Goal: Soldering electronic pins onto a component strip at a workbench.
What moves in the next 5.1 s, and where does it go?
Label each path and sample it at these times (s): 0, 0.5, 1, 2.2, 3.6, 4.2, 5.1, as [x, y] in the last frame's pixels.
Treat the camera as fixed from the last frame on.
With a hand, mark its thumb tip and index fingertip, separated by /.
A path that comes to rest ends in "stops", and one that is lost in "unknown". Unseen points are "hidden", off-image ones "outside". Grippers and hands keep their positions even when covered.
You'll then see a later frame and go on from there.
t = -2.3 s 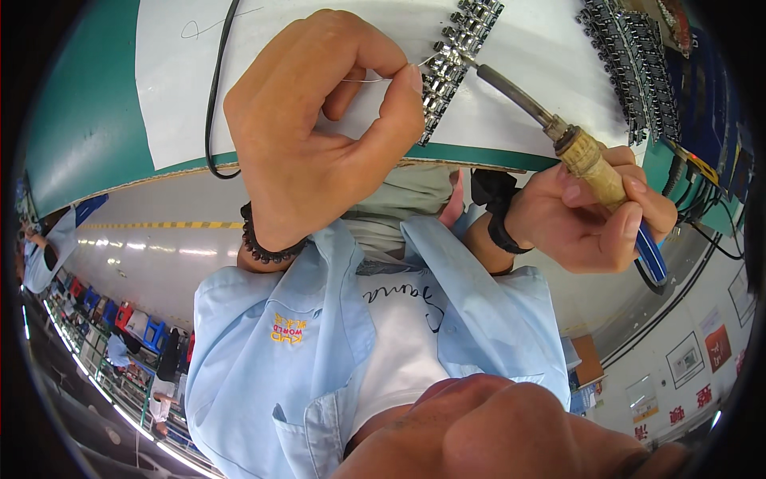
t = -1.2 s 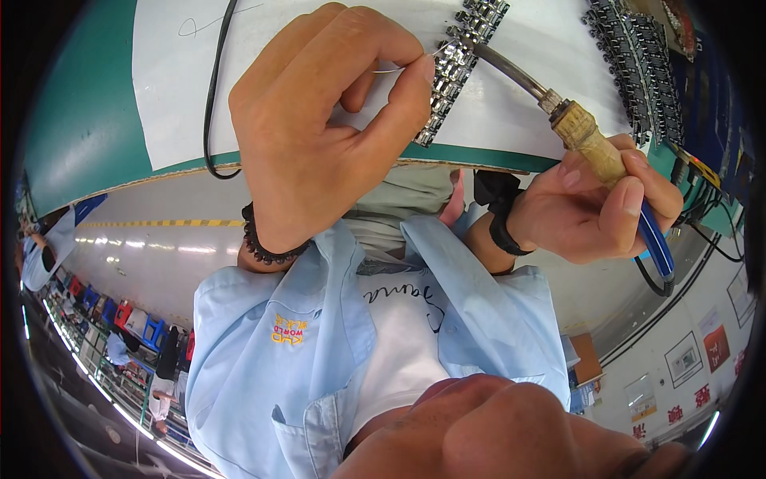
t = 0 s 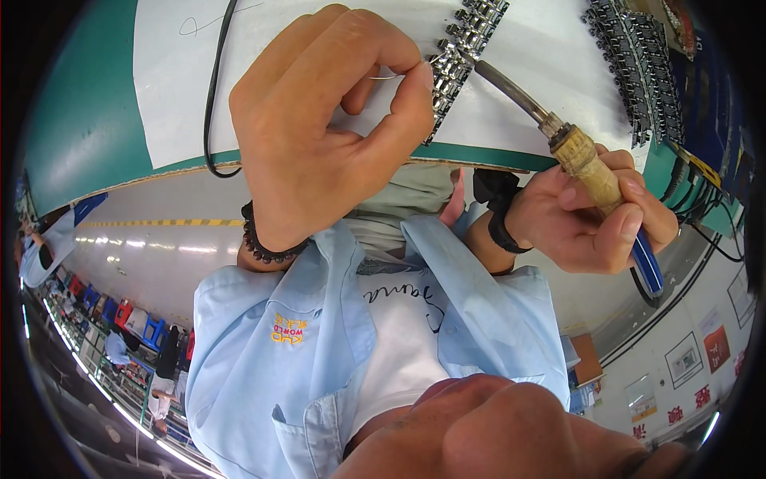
soldering iron with taped blue handle: [577, 151] [567, 140] [592, 157] [572, 151] [575, 153] [564, 154] [589, 154]
thin silver solder wire: [418, 67] [422, 61] [360, 29] [413, 107] [423, 99] stops
left hand: [412, 75]/[409, 76] [416, 69]/[413, 69] [380, 34]/[368, 42] [422, 118]/[393, 85] [437, 118]/[424, 92] [442, 123]/[426, 97] [445, 121]/[428, 100]
right hand: [620, 219]/[639, 185] [625, 214]/[630, 173] [633, 236]/[636, 190] [605, 223]/[627, 186] [632, 233]/[626, 193] [604, 236]/[616, 197] [653, 230]/[625, 187]

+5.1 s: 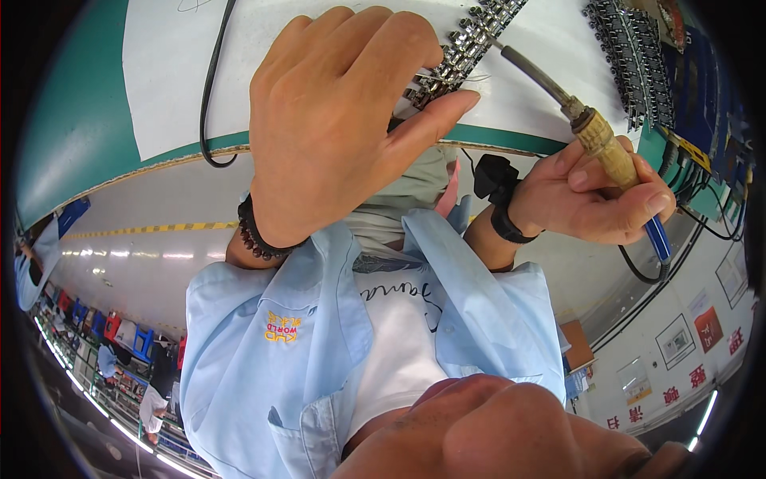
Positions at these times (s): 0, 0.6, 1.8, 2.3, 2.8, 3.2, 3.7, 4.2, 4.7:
soldering iron with taped blue handle: [595, 134] [580, 121] [591, 144] [572, 155] [599, 151] [577, 159] [571, 145] [572, 143] [576, 149]
thin silver solder wire: [439, 79] [438, 83] [419, 78] [432, 52] [446, 55] [423, 75] [426, 72] [421, 73] [414, 75]
strip of metal electronic components: [467, 46] [467, 47] [471, 51] [477, 37] [483, 37] [479, 49] stops
left hand: [455, 100]/[443, 75] [451, 97]/[441, 70] [452, 92]/[445, 67] [414, 59]/[396, 67] [432, 59]/[414, 50] [440, 68]/[417, 71] [435, 63]/[420, 73] [436, 64]/[413, 72] [430, 68]/[401, 73]
right hand: [661, 204]/[630, 166] [649, 198]/[628, 163] [650, 229]/[640, 184] [608, 248]/[621, 204] [616, 286]/[627, 217] [624, 285]/[620, 210] [634, 270]/[614, 188] [619, 270]/[616, 181] [632, 273]/[619, 192]

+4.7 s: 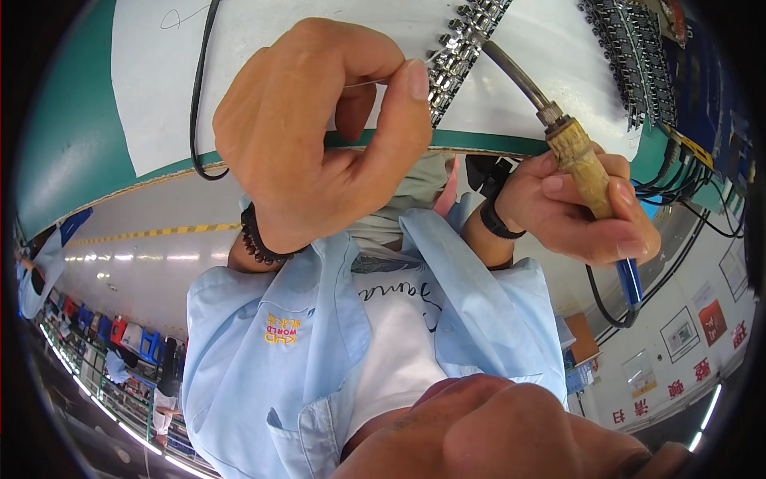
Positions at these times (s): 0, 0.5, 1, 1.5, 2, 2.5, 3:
soldering iron with taped blue handle: [570, 145] [602, 179] [600, 162] [617, 168] [599, 151] [583, 158] [580, 158]
thin silver solder wire: [395, 75] [429, 94] [442, 98] [440, 106] stops
strip of metal electronic components: [462, 46] [486, 47] [484, 42] [479, 46] [478, 48] stops
left hand: [411, 67]/[380, 75] [444, 107]/[434, 92] [437, 98]/[423, 95] [437, 98]/[420, 99] unknown
right hand: [629, 275]/[616, 189] [668, 316]/[647, 221] [667, 305]/[648, 186] [686, 280]/[664, 206] [673, 283]/[656, 204] [643, 280]/[628, 197] [634, 276]/[629, 187]

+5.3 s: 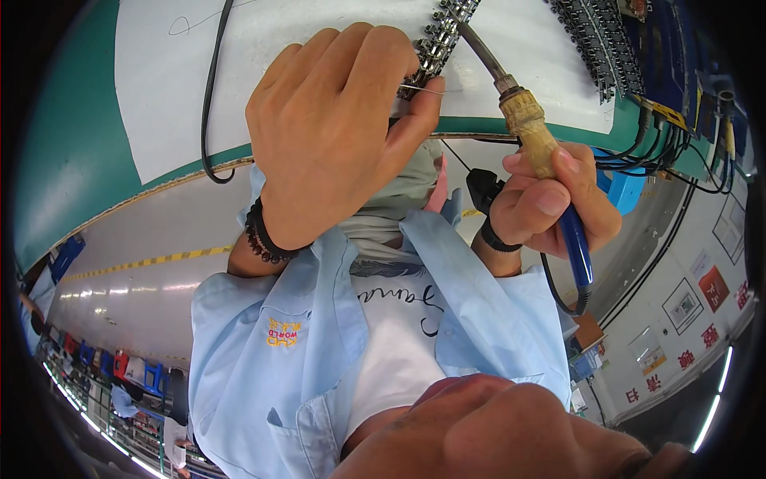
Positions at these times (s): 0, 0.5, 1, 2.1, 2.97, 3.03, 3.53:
soldering iron with taped blue handle: [523, 116] [514, 116] [539, 123] [574, 100] [673, 70] [678, 72] [653, 55]
right hand: [534, 202]/[565, 150] [512, 210]/[545, 144] [570, 214]/[589, 168] [644, 158]/[614, 124] [675, 103]/[685, 105] [674, 102]/[685, 104] [662, 98]/[675, 100]

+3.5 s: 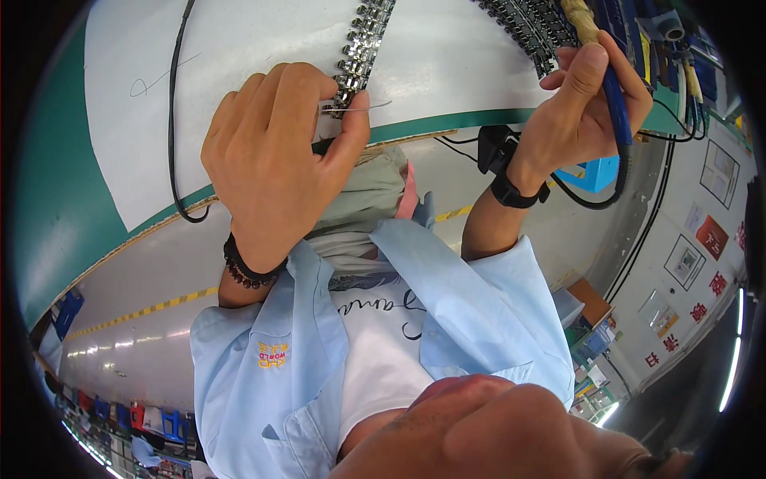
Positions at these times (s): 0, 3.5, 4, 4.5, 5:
soldering iron with taped blue handle: [579, 14] [499, 69] [496, 69] [488, 66] [506, 63]
strip of metal electronic components: [365, 40] hidden [361, 54] stops
right hand: [596, 56]/[614, 54] [590, 93]/[552, 77] [589, 97]/[542, 77] [582, 95]/[539, 74] [596, 86]/[547, 66]

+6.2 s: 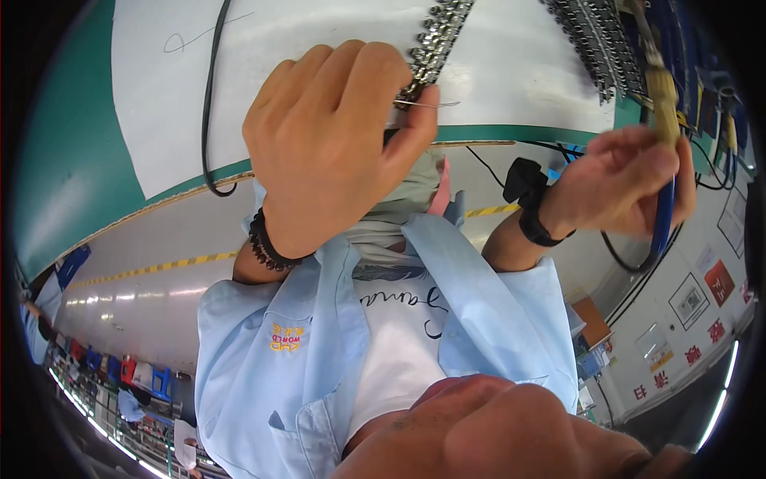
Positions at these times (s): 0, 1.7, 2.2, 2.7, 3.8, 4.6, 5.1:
soldering iron with taped blue handle: [661, 89] [542, 99] [546, 100] [567, 96] [661, 63] [674, 77] [663, 70]
right hand: [668, 165]/[677, 144] [603, 183]/[614, 127] [617, 179]/[619, 126] [642, 172]/[635, 130] [660, 93]/[674, 89] [671, 49]/[677, 31] [656, 44]/[667, 29]

